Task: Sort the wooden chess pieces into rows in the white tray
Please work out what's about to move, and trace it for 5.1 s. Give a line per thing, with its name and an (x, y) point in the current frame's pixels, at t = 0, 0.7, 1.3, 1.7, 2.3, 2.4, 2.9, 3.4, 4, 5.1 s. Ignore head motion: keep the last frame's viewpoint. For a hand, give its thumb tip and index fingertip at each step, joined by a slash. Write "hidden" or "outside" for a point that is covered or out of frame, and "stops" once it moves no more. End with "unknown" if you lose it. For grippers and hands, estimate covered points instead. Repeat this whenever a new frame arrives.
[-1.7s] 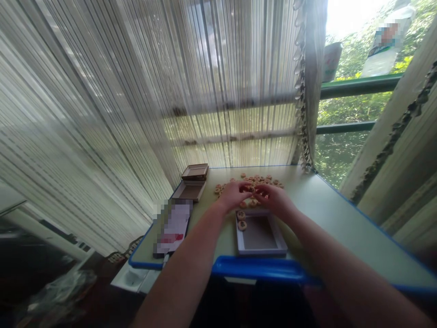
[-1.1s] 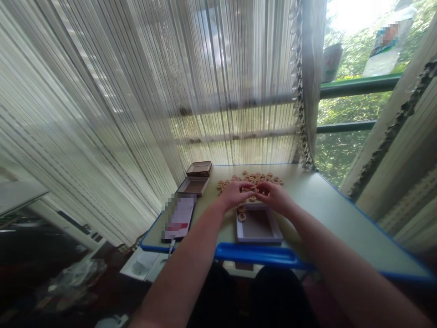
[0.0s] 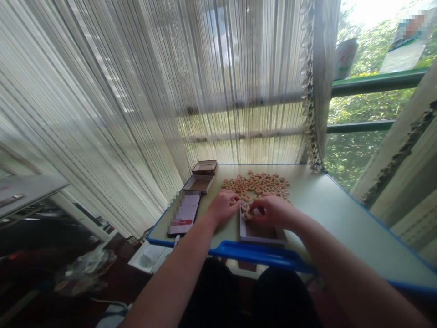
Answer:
left hand: (241, 202)/(241, 203) (242, 207)/(241, 205) (242, 209)/(242, 203) (243, 211)/(245, 202) (244, 208)/(245, 203) (245, 204)/(245, 201) (253, 180)/(253, 180) (248, 181)/(249, 181) (251, 181)/(252, 181) (271, 178)/(280, 179)
right hand: (254, 217)/(251, 213) (249, 217)/(247, 213) (250, 217)/(249, 213) (249, 217)/(255, 213) (253, 214)/(257, 210) (259, 196)/(262, 196) (274, 183)/(272, 182) (273, 185)/(270, 183) (291, 186)/(286, 180) (286, 180)/(283, 175)

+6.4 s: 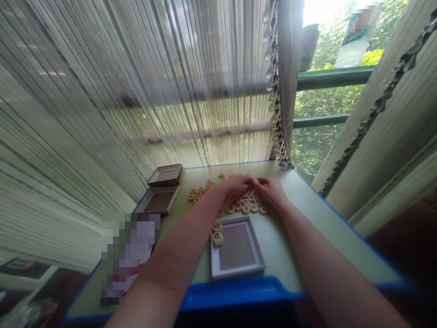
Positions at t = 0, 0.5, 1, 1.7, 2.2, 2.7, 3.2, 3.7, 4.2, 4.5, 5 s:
round wooden chess piece: hidden (254, 183) (255, 179) (251, 177) (240, 210) (235, 223) (229, 237) (223, 251) stops
left hand: (248, 187)/(256, 187) (242, 189)/(252, 191) (254, 180)/(255, 181) (247, 174)/(248, 173) (227, 179)/(229, 173) (206, 232)/(209, 223) (212, 243)/(213, 233) (216, 248)/(216, 237) stops
right hand: (256, 183)/(256, 180) (255, 187)/(255, 184) (252, 180)/(255, 175) (252, 181)/(252, 177) (237, 218)/(236, 210) (226, 266)/(229, 258) (227, 261)/(230, 252) (228, 256)/(229, 249) (230, 253)/(230, 248) (221, 248)/(222, 238) (220, 246)/(220, 239)

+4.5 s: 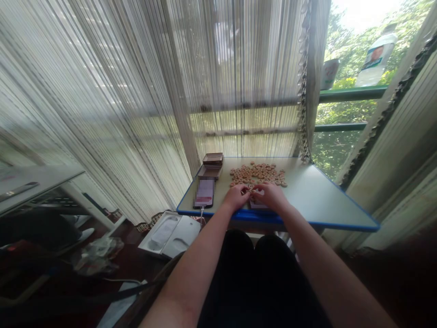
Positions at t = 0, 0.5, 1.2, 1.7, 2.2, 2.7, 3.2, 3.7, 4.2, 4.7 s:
left hand: (249, 193)/(249, 190) (250, 194)/(249, 190) (245, 170)/(245, 168) (253, 171)/(253, 171) (254, 173)/(254, 175) (253, 173)/(256, 174) (259, 179)/(258, 177) (258, 179)/(257, 178) (251, 174)/(255, 175) (242, 172)/(246, 169)
right hand: (253, 193)/(253, 190) (252, 193)/(252, 191) (261, 172)/(258, 171) (256, 174)/(256, 174) (265, 175)/(263, 175) (267, 179)/(264, 180) (263, 180)/(262, 179) (266, 179)/(265, 178) (263, 180)/(262, 179) (260, 172)/(259, 170)

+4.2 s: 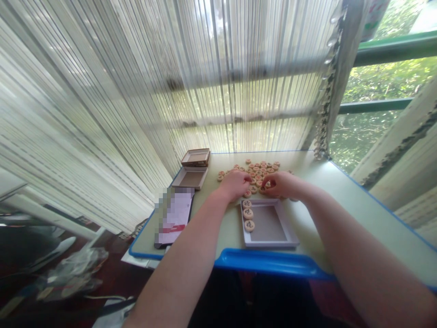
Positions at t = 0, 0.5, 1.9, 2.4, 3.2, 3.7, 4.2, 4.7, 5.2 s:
left hand: (247, 183)/(252, 183) (234, 179)/(240, 173) (221, 173)/(219, 171) (218, 175)/(220, 174) (222, 185)/(221, 182) (226, 185)/(225, 182) (218, 182)/(222, 179) (217, 184)/(218, 180) (215, 183)/(217, 180)
right hand: (264, 192)/(263, 188) (259, 179)/(258, 174) (230, 172)/(226, 172) (229, 176)/(224, 177) (228, 177)/(225, 177) (228, 176)/(223, 178) (228, 175)/(225, 174) stops

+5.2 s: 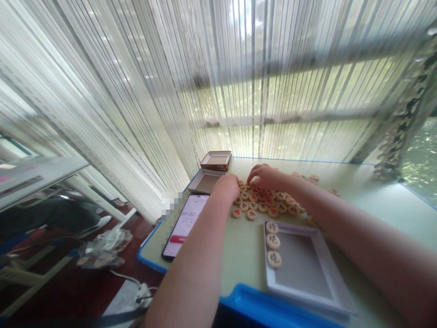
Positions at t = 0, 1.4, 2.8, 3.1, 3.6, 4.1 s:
right hand: (250, 184)/(247, 183) (244, 198)/(240, 196) (253, 240)/(246, 231) (255, 245)/(252, 234) (305, 276)/(303, 260) (310, 280)/(307, 261)

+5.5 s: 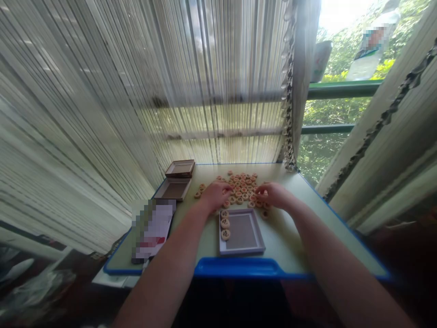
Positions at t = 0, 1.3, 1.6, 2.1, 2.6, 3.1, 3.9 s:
left hand: (230, 191)/(233, 190) (240, 194)/(231, 204) (243, 197)/(236, 205) (242, 197)/(236, 203) (239, 193)/(236, 197) (243, 200)/(243, 195) (243, 196)/(240, 192)
right hand: (257, 194)/(256, 195) (274, 199)/(270, 196) (267, 198)/(263, 198) (263, 199)/(262, 198) (261, 198)/(262, 196) (243, 193)/(245, 193) (246, 195)/(244, 192)

